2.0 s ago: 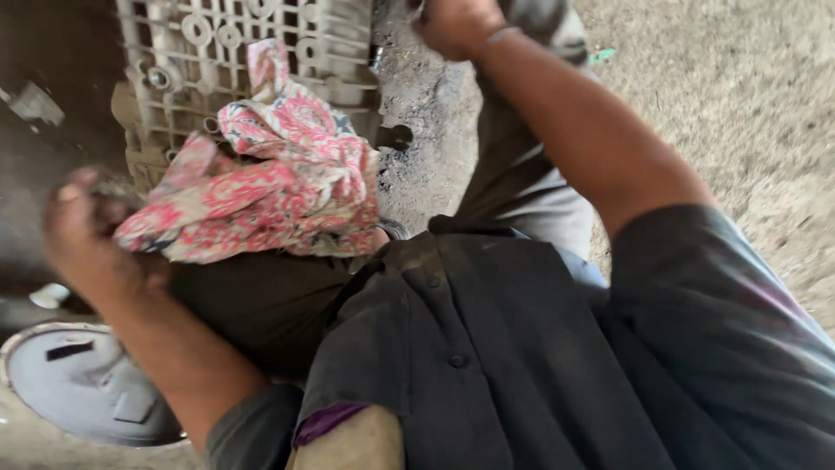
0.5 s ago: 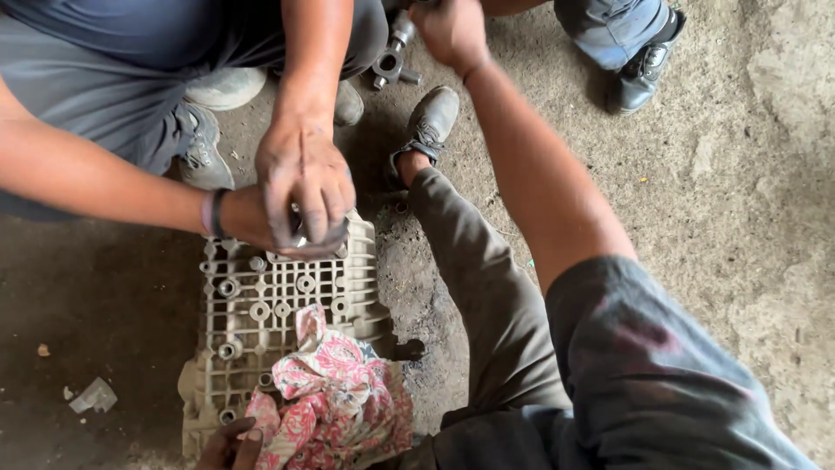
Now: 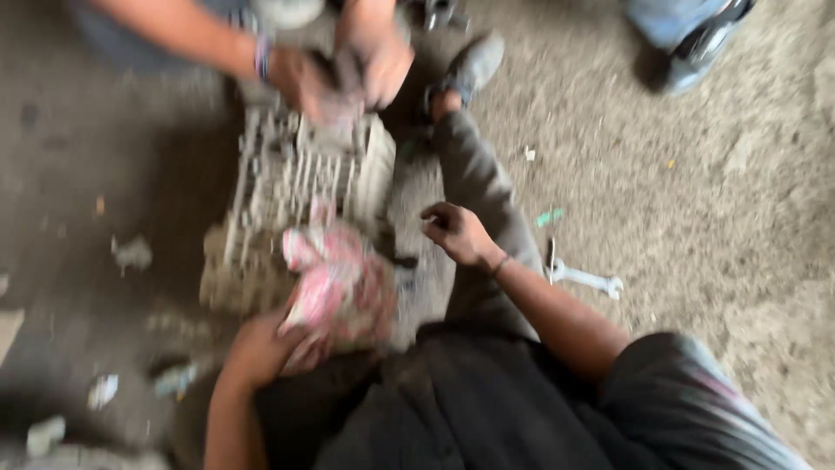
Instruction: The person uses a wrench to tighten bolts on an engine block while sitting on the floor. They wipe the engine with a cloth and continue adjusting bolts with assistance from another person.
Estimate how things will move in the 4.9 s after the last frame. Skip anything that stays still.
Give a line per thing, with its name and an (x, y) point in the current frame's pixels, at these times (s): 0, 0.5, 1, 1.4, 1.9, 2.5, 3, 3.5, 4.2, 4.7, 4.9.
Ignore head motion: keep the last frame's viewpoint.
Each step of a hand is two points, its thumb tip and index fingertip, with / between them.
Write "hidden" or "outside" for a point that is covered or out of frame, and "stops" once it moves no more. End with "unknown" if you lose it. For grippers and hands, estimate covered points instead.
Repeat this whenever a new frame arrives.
pink floral cloth: (333, 287) (415, 395) outside (185, 455) (227, 413) (226, 393) (331, 421) outside stops
bunch of steel wrenches: (568, 272) (568, 272) (568, 272) (568, 272) (552, 268) (538, 275) (543, 251) (426, 251) (234, 435) outside outside
left hand: (308, 336)/(298, 333) (397, 428)/(392, 382) outside/(150, 459) outside/(153, 448) outside/(156, 455) (199, 465)/(168, 449) outside/(295, 460) (410, 331)/(397, 266) (266, 373)/(290, 364) outside outside
right hand: (428, 226)/(427, 218) (421, 414)/(392, 397) unknown

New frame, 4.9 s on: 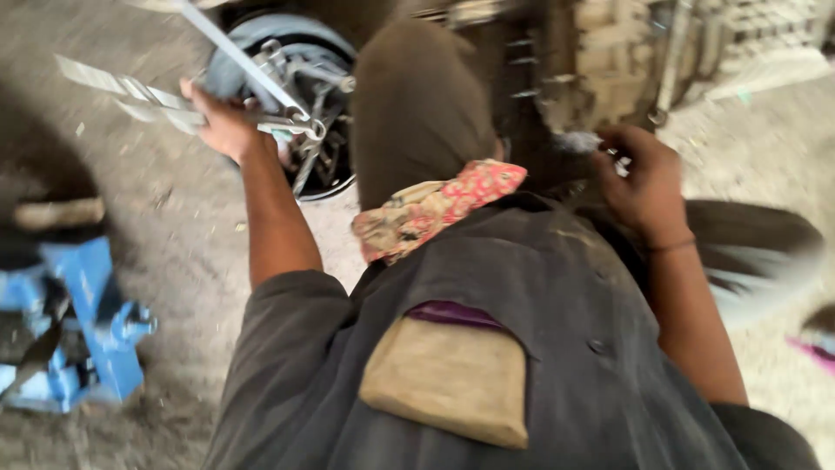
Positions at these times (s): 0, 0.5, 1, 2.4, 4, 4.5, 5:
bunch of steel wrenches: (183, 111) hidden hidden (260, 121) stops
long steel spanner: hidden hidden hidden (572, 149) (600, 78) (574, 157) (585, 127)
left hand: (179, 80)/(193, 78) (443, 167)/(440, 166) outside (566, 89)/(571, 108) (562, 82)/(555, 114) (560, 89)/(562, 115) (566, 92)/(568, 120)
right hand: (601, 156)/(606, 137) outside outside (621, 160)/(606, 164) (650, 64)/(641, 67) (615, 145)/(603, 137) (615, 95)/(594, 96)

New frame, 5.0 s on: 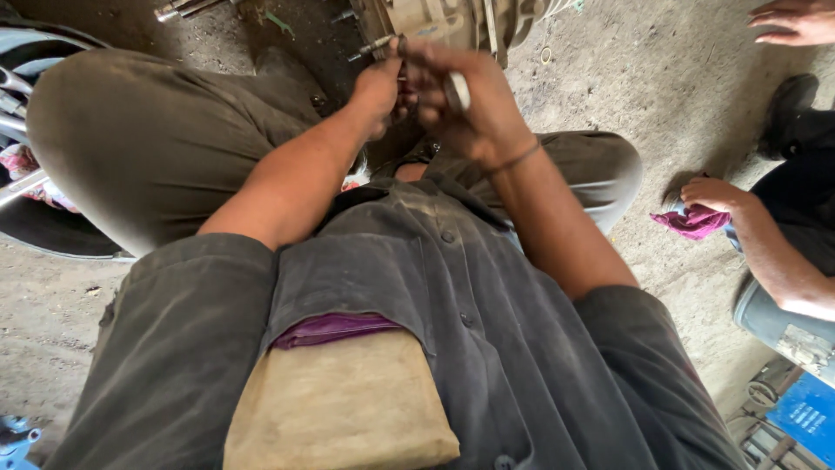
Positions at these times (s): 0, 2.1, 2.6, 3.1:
long steel spanner: (433, 72) (399, 35) (419, 62) (413, 38)

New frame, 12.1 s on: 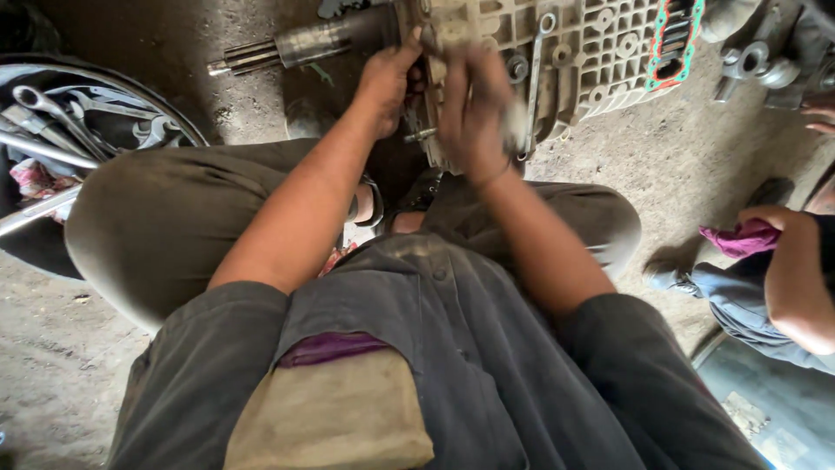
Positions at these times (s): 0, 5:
left hand: (418, 35)/(417, 63) outside/(400, 44)

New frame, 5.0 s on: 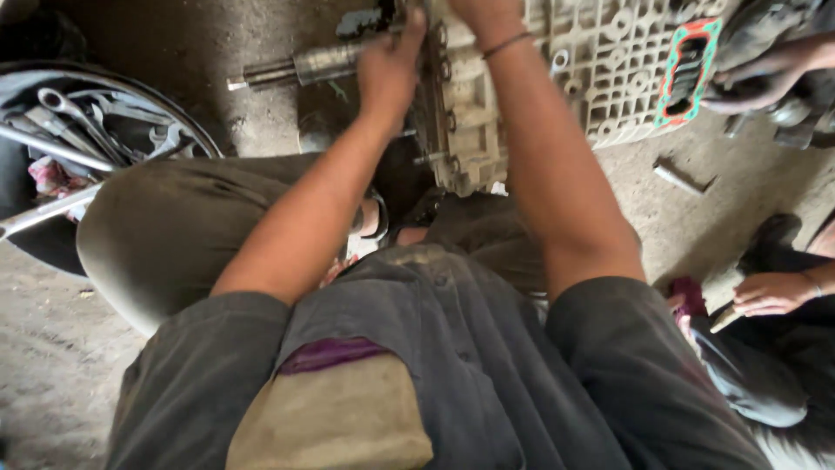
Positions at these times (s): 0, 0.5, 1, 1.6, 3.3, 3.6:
long steel spanner: hidden (425, 18) (431, 11) (470, 39) hidden outside
left hand: (421, 26)/(414, 68) outside outside outside (105, 195)/(98, 204) (244, 205)/(230, 217)

